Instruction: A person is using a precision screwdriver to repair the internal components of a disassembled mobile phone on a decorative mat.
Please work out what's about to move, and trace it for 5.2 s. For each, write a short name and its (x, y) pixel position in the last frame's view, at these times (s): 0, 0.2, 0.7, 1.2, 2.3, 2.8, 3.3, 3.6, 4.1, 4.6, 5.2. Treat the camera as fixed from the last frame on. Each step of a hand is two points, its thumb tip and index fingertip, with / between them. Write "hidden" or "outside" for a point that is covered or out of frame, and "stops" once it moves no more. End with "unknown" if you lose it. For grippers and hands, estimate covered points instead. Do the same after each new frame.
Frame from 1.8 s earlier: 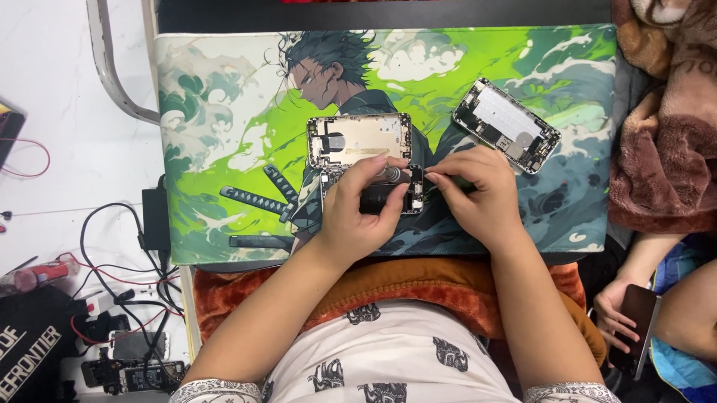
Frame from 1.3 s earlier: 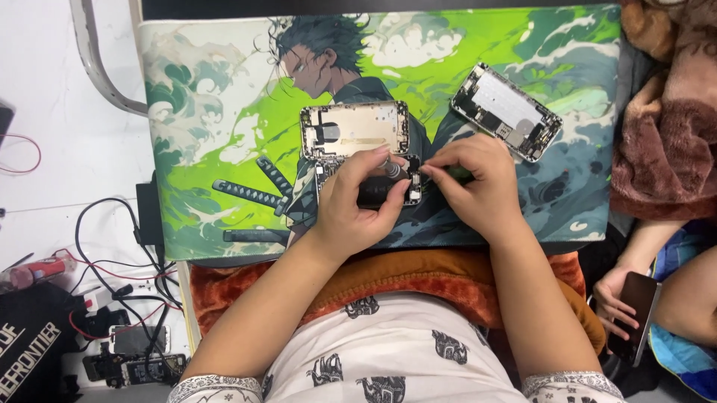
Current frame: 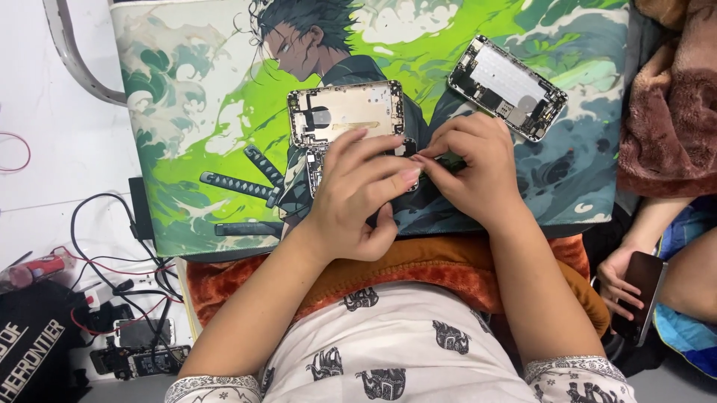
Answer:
left hand: (387, 201)/(424, 174) (390, 196)/(427, 170) (411, 177)/(423, 153) (401, 170)/(395, 134) (401, 164)/(391, 127) (401, 165)/(384, 131) (401, 168)/(393, 132) (397, 168)/(391, 132) (397, 168)/(390, 130) (390, 166)/(376, 130) (397, 168)/(388, 133)

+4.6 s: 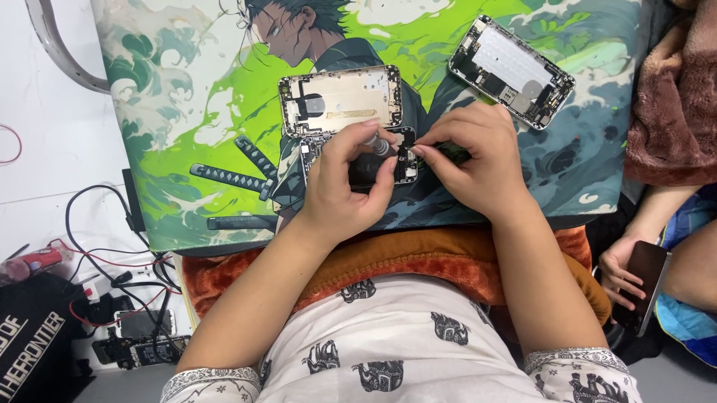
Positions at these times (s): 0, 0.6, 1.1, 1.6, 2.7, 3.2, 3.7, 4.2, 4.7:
silver precision screwdriver: (382, 147) (387, 151) (388, 152) (396, 163) (401, 166) (401, 166) (407, 176) (413, 186) hidden
left hand: (388, 158)/(373, 121) (395, 161)/(385, 124) (393, 162)/(387, 127) (407, 170)/(399, 142) (407, 174)/(410, 147) (408, 173)/(410, 145) (420, 213)/(442, 209) (391, 202)/(437, 195) (402, 180)/(416, 158)

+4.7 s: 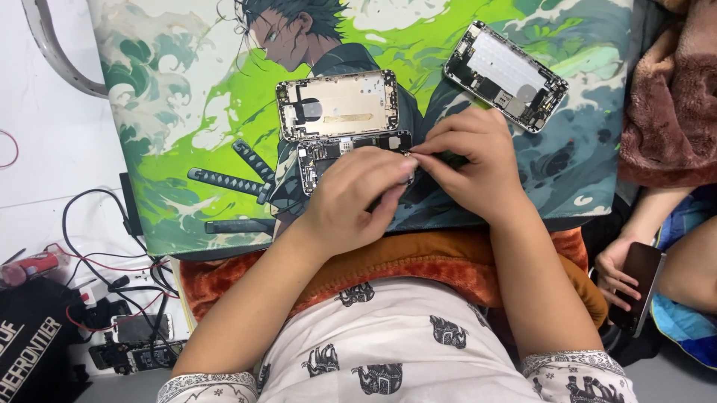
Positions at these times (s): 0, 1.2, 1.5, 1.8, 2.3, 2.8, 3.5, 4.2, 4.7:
silver precision screwdriver: hidden (258, 116) (263, 112) (240, 104) (90, 188) (75, 196) (45, 211) (270, 73) (271, 80)
lap desk with green anime mat: (371, 106) (371, 106) (371, 106) (371, 106) (371, 106) (387, 118) (370, 126) stops
left hand: (401, 182)/(415, 161) (270, 123)/(208, 100) (276, 120)/(214, 93) (263, 115)/(177, 84) (94, 160)/(102, 169) (168, 194)/(194, 209) (72, 216)/(28, 166) (300, 82)/(271, 29) (298, 83)/(268, 35)
right hand: (411, 151)/(418, 156) (345, 117)/(351, 118) (345, 118)/(347, 103) (391, 89)/(389, 106) (627, 130)/(667, 95) (610, 139)/(650, 95) (649, 119)/(699, 73) (399, 146)/(393, 108) (382, 196)/(373, 127)

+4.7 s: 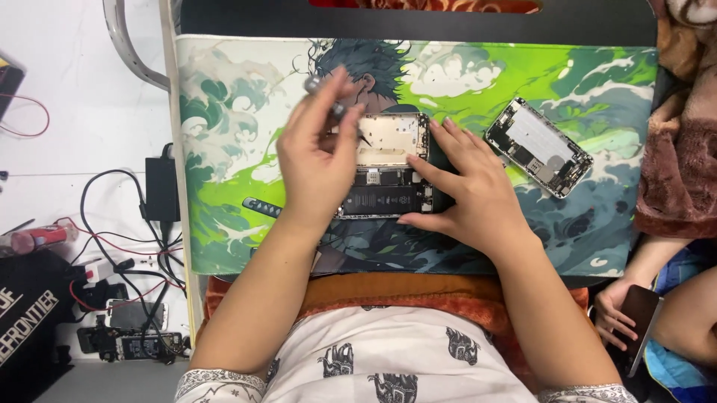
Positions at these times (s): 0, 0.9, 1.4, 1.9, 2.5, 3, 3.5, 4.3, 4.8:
silver precision screwdriver: (336, 107) (333, 104) (334, 105) (331, 108) (355, 121) (359, 132) (374, 139) (395, 152) (431, 171)
left hand: (356, 113)/(345, 71) (351, 113)/(344, 76) (348, 114)/(341, 74) (347, 116)/(337, 77) (376, 139)/(390, 114) (375, 150)/(393, 129) (386, 154)/(374, 167) (406, 162)/(396, 128) (436, 182)/(439, 148)
right hand: (409, 221)/(410, 158) (408, 181)/(411, 144) (379, 146)/(385, 128) (376, 149)/(381, 138) (379, 147)/(386, 145) (380, 150)/(385, 143) (378, 150)/(386, 143) (457, 175)/(457, 161) (429, 217)/(448, 184)

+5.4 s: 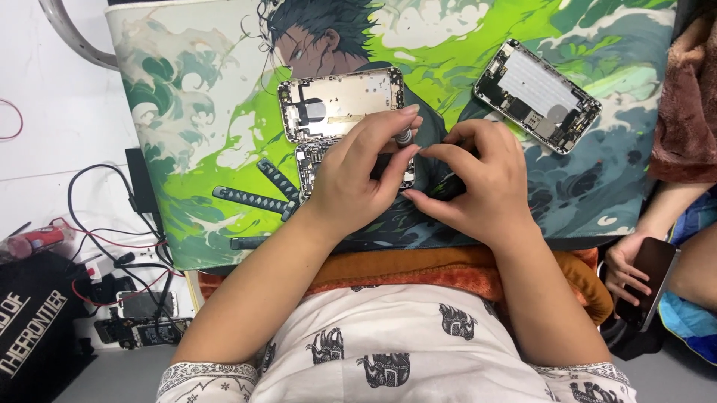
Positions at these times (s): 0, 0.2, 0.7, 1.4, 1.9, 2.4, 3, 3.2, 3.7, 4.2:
silver precision screwdriver: (402, 138) (401, 138) (401, 140) (404, 138) hidden hidden hidden (383, 114) (278, 67) (290, 69)
left hand: (412, 150)/(409, 110) (410, 151)/(407, 111) (411, 151)/(406, 114) (413, 150)/(411, 115) (443, 178)/(444, 178) (437, 165)/(432, 179) (421, 165)/(447, 136) (392, 139)/(371, 82) (305, 89)/(236, 31) (311, 93)/(258, 36)

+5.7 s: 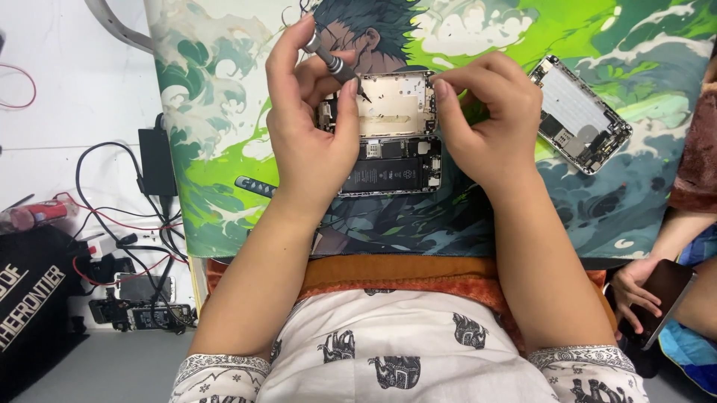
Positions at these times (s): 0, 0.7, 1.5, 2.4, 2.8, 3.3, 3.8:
silver precision screwdriver: (337, 67) (348, 74) (361, 80) (355, 81) (355, 79) (361, 83) (365, 95)
left hand: (351, 90)/(307, 28) (363, 96)/(329, 37) (378, 100)/(341, 40) (379, 101)/(326, 49) (379, 101)/(325, 48) (383, 103)/(339, 52) (384, 112)/(344, 62)
right hand: (440, 87)/(436, 83) (432, 94)/(432, 89) (405, 133)/(409, 112) (397, 115)/(402, 115) (396, 114)/(401, 114) (398, 113)/(399, 112) (402, 132)/(406, 102)

